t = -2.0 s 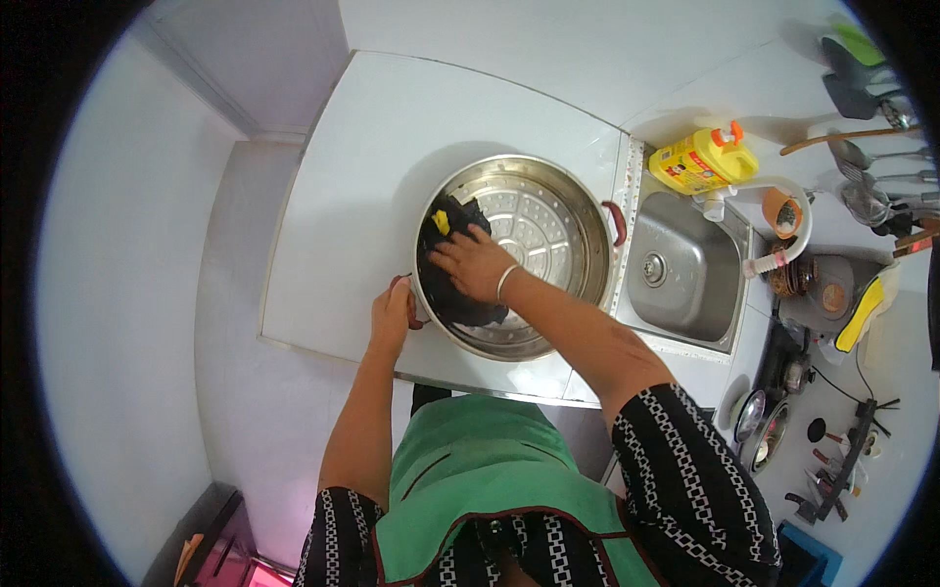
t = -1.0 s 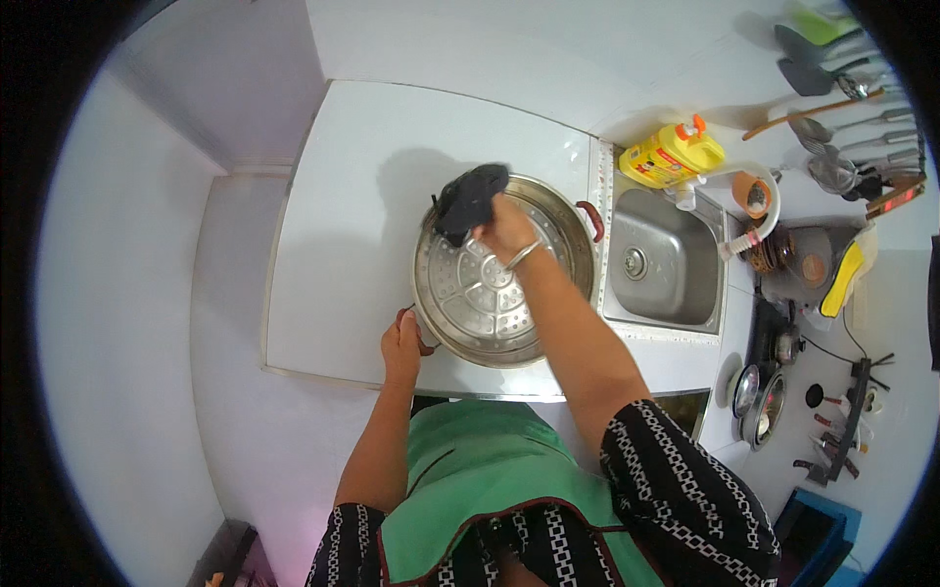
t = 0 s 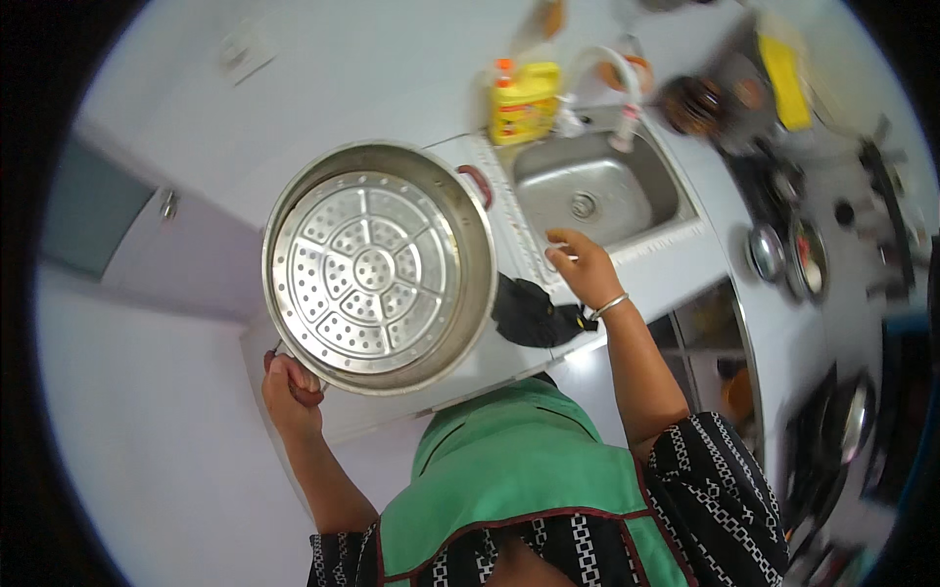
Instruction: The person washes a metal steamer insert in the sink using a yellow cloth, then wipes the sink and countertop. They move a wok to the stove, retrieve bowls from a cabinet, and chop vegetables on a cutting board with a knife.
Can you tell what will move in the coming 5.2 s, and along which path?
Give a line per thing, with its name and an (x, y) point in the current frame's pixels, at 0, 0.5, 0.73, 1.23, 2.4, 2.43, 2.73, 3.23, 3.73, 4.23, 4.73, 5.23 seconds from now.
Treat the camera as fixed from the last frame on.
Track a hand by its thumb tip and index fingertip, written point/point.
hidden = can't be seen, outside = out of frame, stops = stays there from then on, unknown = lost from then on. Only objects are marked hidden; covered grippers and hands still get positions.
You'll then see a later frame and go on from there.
metal steamer insert with red handles: (379, 269) (764, 385) (701, 458) (668, 535) outside outside outside hidden hidden hidden hidden hidden
yellow and dark gray cloth: (535, 314) (535, 314) (535, 314) (535, 314) (535, 314) (535, 314) (535, 314) (535, 314) (535, 314) (535, 314) (539, 297) (302, 315)
left hand: (275, 358)/(292, 385) (656, 341)/(651, 327) (709, 374)/(715, 372) (714, 488)/(712, 490) (655, 582)/(662, 584) (653, 583)/(660, 585) (655, 581)/(656, 584) (664, 553)/(662, 552) (609, 560)/(614, 548) (516, 390)/(507, 373) (490, 279)/(482, 272) (373, 385)/(364, 376)
right hand: (555, 252)/(554, 238) (739, 493)/(735, 476) (681, 527)/(682, 520) (616, 574)/(620, 573) outside outside outside (650, 564)/(653, 558) (627, 570)/(619, 562) (589, 365)/(589, 357) (549, 273)/(548, 266) (416, 297)/(402, 295)

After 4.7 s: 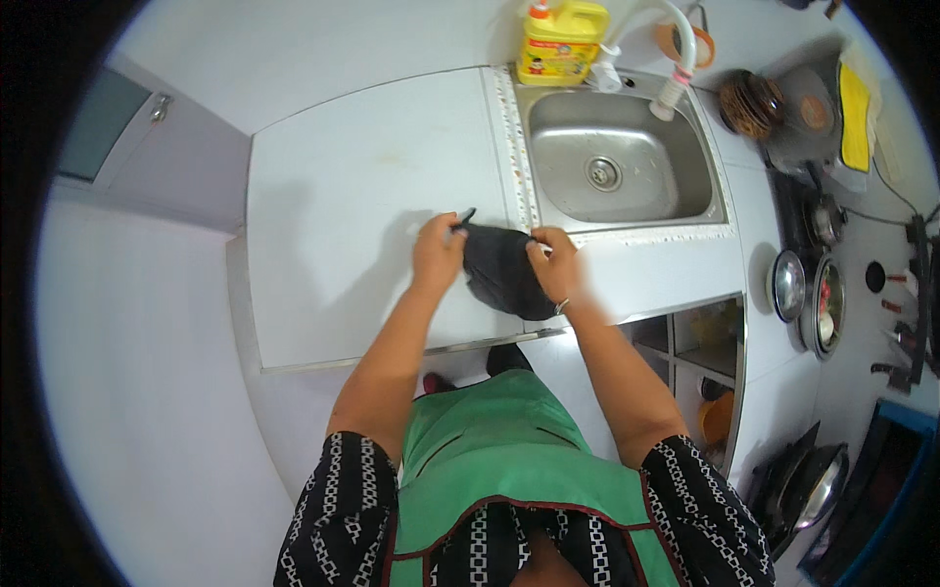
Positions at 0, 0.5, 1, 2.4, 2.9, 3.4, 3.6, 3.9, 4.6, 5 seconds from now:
yellow and dark gray cloth: (504, 270) (248, 228) (303, 274) (451, 108) (426, 247) (478, 279) (600, 275) (719, 269) (679, 103) (633, 112)
left hand: (461, 232)/(454, 221) (289, 328)/(283, 316) (302, 262)/(278, 251) (462, 102)/(461, 88) (428, 276)/(433, 243) (476, 311)/(473, 278) (596, 295)/(604, 271) (723, 277)/(732, 265) (666, 109)/(661, 99) (630, 138)/(617, 121)
right hand: (533, 242)/(535, 233) (359, 236)/(343, 231) (321, 285)/(310, 258) (466, 118)/(473, 95) (434, 297)/(437, 264) (492, 319)/(484, 295) (608, 304)/(608, 283) (719, 286)/(727, 273) (673, 118)/(671, 104) (645, 128)/(636, 116)

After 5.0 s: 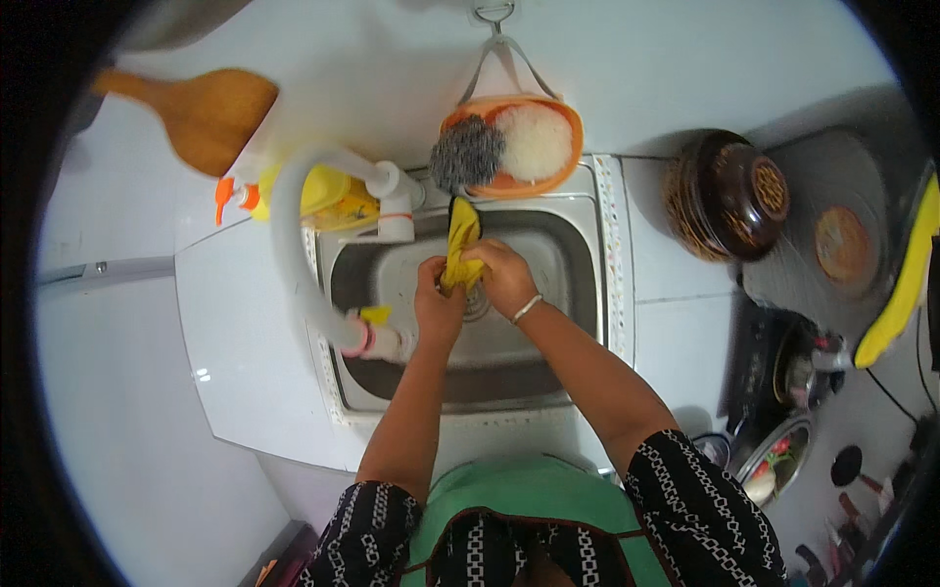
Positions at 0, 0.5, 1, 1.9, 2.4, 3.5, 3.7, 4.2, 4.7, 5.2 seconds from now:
yellow and dark gray cloth: (463, 247) (477, 403) (458, 425) (351, 454) (398, 430) (384, 437) outside (476, 494) (528, 387) (523, 408)
left hand: (462, 282)/(446, 258) (409, 398)/(408, 375) (439, 416)/(447, 401) (283, 364)/(353, 348) (373, 421)/(430, 420) (379, 437)/(423, 446) outside (489, 508)/(482, 460) (506, 372)/(513, 371) (521, 338)/(528, 340)
right hand: (486, 265)/(466, 253) (580, 394)/(558, 371) (505, 466)/(502, 455) (327, 512)/(322, 484) (436, 506)/(391, 500) (490, 512)/(431, 531) outside (509, 513)/(504, 508) (493, 405)/(503, 387) (486, 436)/(486, 434)

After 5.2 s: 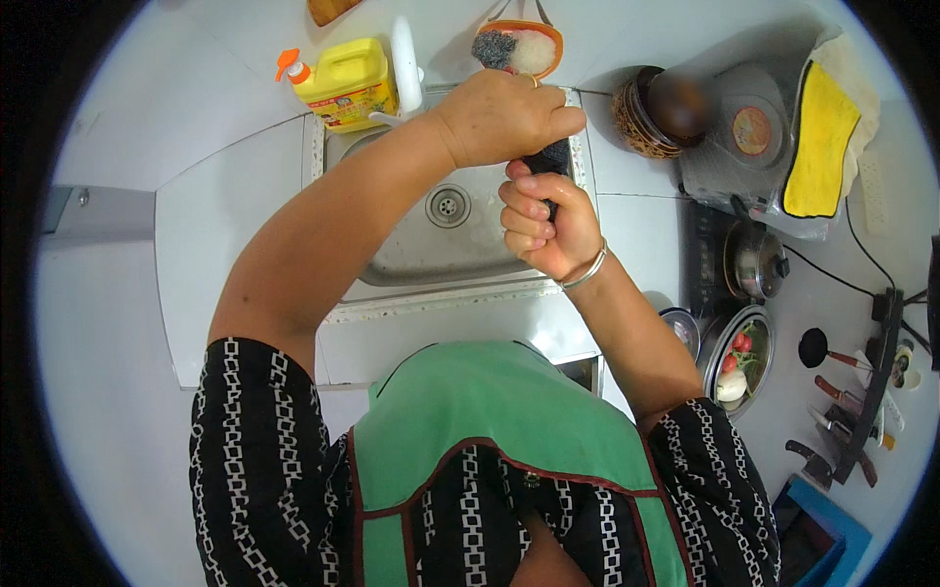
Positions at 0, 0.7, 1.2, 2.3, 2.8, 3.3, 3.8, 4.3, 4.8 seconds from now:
yellow and dark gray cloth: (548, 164) (495, 215) (418, 245) (463, 343) (602, 452) (641, 469) (636, 458) (626, 480) (626, 480)
left hand: (540, 128)/(548, 120) (476, 233)/(477, 199) (431, 265)/(417, 257) (462, 311)/(487, 307) (590, 463)/(621, 412) (636, 451)/(663, 451) (617, 456)/(641, 454) (589, 523)/(602, 521) outside
right hand: (525, 180)/(526, 176) (501, 223)/(499, 191) (459, 256)/(465, 245) (490, 300)/(457, 301) (643, 432)/(599, 407) (634, 464)/(626, 455) (598, 491)/(601, 487) (583, 557)/(587, 552) outside

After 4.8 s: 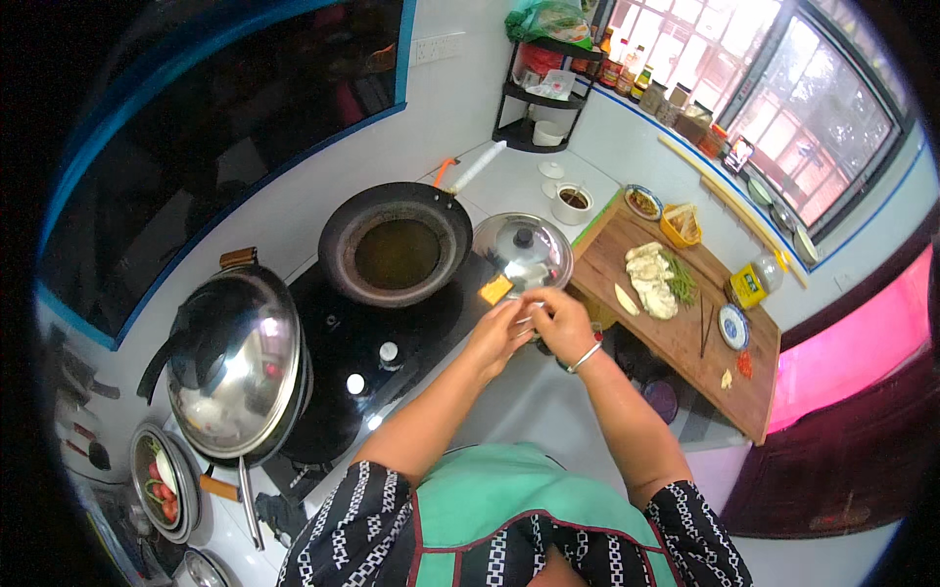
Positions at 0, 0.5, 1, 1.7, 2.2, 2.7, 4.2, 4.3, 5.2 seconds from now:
black wok with white handle: (395, 245) (395, 245) (408, 253) (448, 566) outside hidden hidden outside (263, 575)
left hand: (519, 299)/(531, 301) (470, 178)/(474, 192) (518, 219)/(519, 214) (541, 492)/(542, 471) outside outside outside outside outside
right hand: (536, 306)/(530, 294) (492, 168)/(479, 147) (537, 231)/(533, 237) (574, 510)/(564, 511) outside outside outside outside outside

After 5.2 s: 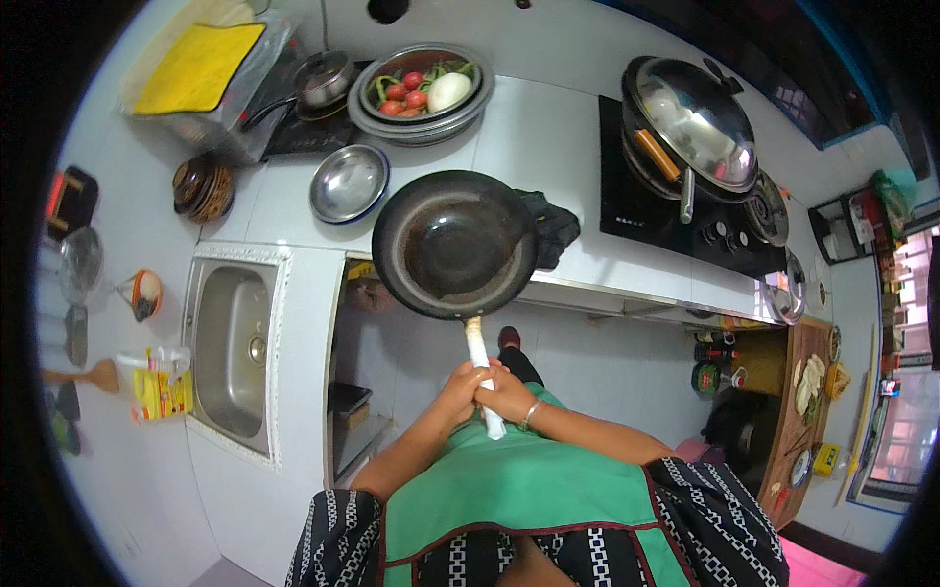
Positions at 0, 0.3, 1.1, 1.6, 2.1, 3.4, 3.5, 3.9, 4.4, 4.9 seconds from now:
yellow and dark gray cloth: (549, 229) (549, 229) (557, 253) (461, 211) (484, 266) (458, 290) (481, 310) (574, 238) stops
black wok with white handle: (454, 244) (462, 217) (468, 199) (457, 214) (455, 218) (476, 216) (471, 217) (478, 216) (552, 323) (781, 332)
left hand: (488, 369)/(495, 363) (486, 330)/(482, 337) (523, 268)/(515, 253) (482, 310)/(492, 322) (459, 319)/(465, 333) (462, 316)/(464, 334) (457, 314)/(460, 331) (499, 324)/(499, 327) (604, 404)/(608, 411) (763, 423)/(760, 418)
right hand: (471, 388)/(466, 375) (493, 347)/(493, 347) (569, 251)/(573, 234) (478, 225)/(477, 197) (505, 269)/(488, 273) (463, 291)/(455, 275) (491, 298)/(486, 284) (524, 338)/(532, 324) (600, 437)/(596, 422) (750, 442)/(752, 425)

